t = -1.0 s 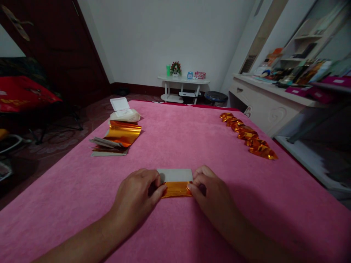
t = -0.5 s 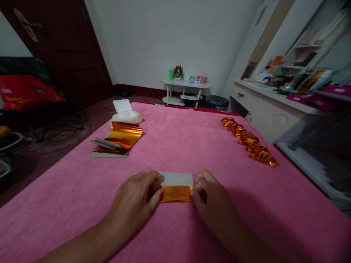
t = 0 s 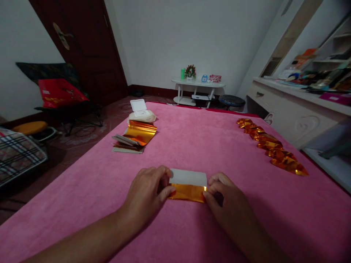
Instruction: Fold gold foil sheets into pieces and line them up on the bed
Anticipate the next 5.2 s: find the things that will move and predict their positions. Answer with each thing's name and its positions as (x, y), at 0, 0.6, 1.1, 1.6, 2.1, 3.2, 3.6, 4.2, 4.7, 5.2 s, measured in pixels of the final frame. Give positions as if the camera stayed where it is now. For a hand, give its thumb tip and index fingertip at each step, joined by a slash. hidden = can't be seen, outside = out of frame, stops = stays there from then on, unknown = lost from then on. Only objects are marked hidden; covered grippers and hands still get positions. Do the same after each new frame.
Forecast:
gold foil sheet with gray backing: (188, 186) (191, 186) (192, 185) (192, 186) (188, 187) (206, 204) (203, 203) (202, 205) (202, 206) (201, 208)
left hand: (173, 187)/(170, 182) (183, 200)/(194, 197) (192, 203)/(200, 198) (187, 205)/(200, 197) (180, 220)/(191, 201) (188, 213)/(206, 214) (182, 210)/(206, 210) (180, 213)/(203, 214) (186, 215)/(205, 211) (189, 216)/(202, 213)
right hand: (209, 192)/(212, 201) (212, 192)/(214, 203) (223, 186)/(219, 186) (218, 199)/(209, 201) (216, 205)/(202, 196) (218, 199)/(233, 210) (219, 213)/(210, 215) (221, 213)/(208, 205) stops

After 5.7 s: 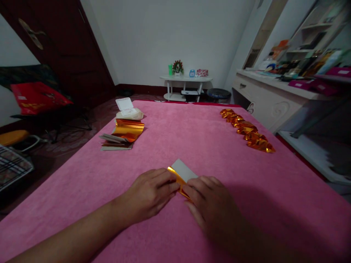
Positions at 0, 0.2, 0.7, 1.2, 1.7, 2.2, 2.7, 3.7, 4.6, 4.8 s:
gold foil sheet with gray backing: (182, 179) (184, 175) (189, 158) (187, 155) (184, 181) (181, 190) stops
left hand: (175, 193)/(183, 187) (175, 185)/(185, 179) (180, 149)/(178, 143) (178, 154)/(175, 143) (166, 185)/(172, 185) (172, 199)/(171, 195) (174, 201)/(166, 193) (169, 194)/(168, 197) (165, 192)/(165, 188) (165, 191)/(168, 184)
right hand: (189, 203)/(181, 192) (197, 185)/(188, 185) (199, 147)/(200, 142) (198, 155)/(198, 145) (201, 176)/(197, 185) (201, 189)/(197, 196) (199, 203)/(200, 207) (201, 197)/(205, 206) (202, 193)/(206, 201) (201, 193)/(207, 201)

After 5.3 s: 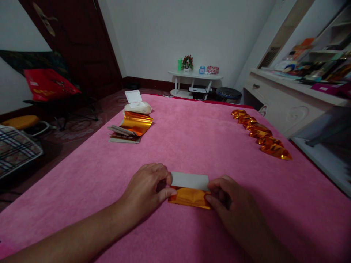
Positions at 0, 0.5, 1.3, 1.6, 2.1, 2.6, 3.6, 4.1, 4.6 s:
gold foil sheet with gray backing: (189, 190) (190, 190) (189, 189) (190, 189) (191, 190) (197, 192) (195, 189) (198, 192) (195, 193)
left hand: (177, 190)/(169, 187) (175, 192)/(176, 195) (170, 188)/(170, 191) (170, 187)/(170, 191) (172, 188)/(180, 193) (188, 191)/(185, 190) (191, 205)/(189, 198) (189, 201)/(185, 197) (193, 207)/(199, 190)
right hand: (211, 196)/(210, 193) (212, 197)/(210, 204) (211, 190)/(212, 196) (212, 191)/(214, 198) (212, 195)/(207, 194) (216, 196)/(203, 195) (196, 220)/(190, 200) outside/(180, 202) (190, 260)/(207, 199)

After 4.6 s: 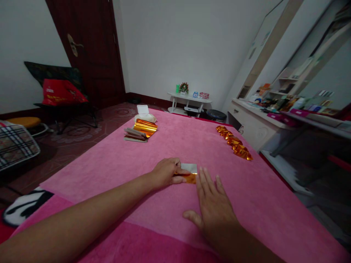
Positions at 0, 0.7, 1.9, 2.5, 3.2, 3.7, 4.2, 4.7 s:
gold foil sheet with gray backing: (188, 173) (183, 172) (189, 149) (190, 149) (190, 150) (191, 150) (186, 156) (187, 156)
left hand: (186, 181)/(190, 172) (168, 178)/(175, 168) (188, 154)/(183, 144) (184, 148)/(180, 144) (185, 149)/(179, 144) (184, 150)/(180, 143) (176, 154)/(178, 152) (184, 163)/(188, 163)
right hand: (183, 212)/(195, 177) (182, 214)/(187, 182) (200, 151)/(197, 154) (201, 152)/(197, 156) (200, 153)/(198, 156) (201, 153)/(199, 157) (197, 160)/(196, 164) (196, 159)/(196, 163)

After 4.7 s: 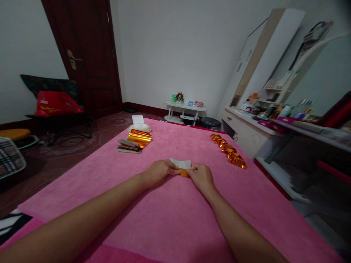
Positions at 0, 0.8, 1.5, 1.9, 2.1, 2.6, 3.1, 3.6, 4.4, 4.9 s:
gold foil sheet with gray backing: (181, 167) (186, 161) (182, 164) (186, 162) (188, 161) (186, 162) (183, 164) (184, 163) (176, 155) (176, 150)
left hand: (178, 174)/(182, 174) (179, 170)/(184, 168) (171, 176)/(175, 174) (193, 160)/(193, 151) (188, 161)/(185, 152) (177, 163)/(173, 154) (178, 163)/(173, 152) (177, 162)/(173, 149) (170, 147)/(172, 150) (177, 153)/(176, 149)
right hand: (191, 170)/(191, 174) (173, 162)/(179, 151) (187, 177)/(189, 161) (188, 176)/(189, 161) (188, 176)/(188, 162) (171, 178)/(175, 160) (192, 164)/(195, 159) (188, 166)/(188, 163) (179, 159)/(180, 166) (179, 157)/(179, 161)

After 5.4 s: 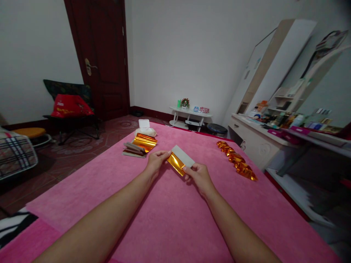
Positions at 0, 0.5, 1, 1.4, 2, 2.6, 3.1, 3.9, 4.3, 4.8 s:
gold foil sheet with gray backing: (180, 161) (182, 171) (179, 177) (179, 176) (182, 180) (181, 178) (179, 175) stops
left hand: (173, 152)/(172, 155) (176, 163)/(174, 160) (177, 187)/(185, 190) (181, 191)/(184, 189) (185, 183)/(183, 182) (183, 188)/(183, 187) (182, 191)/(184, 192) (181, 183)/(182, 187) (181, 182)/(179, 186) (180, 181)/(176, 185)
right hand: (183, 167)/(184, 171) (186, 175)/(189, 165) (189, 186)/(183, 186) (192, 186)/(186, 188) (192, 187)/(189, 187) (190, 189)/(187, 187) (192, 189)/(185, 188) (194, 188)/(187, 188) (193, 190)/(189, 191) (194, 189)/(190, 191)

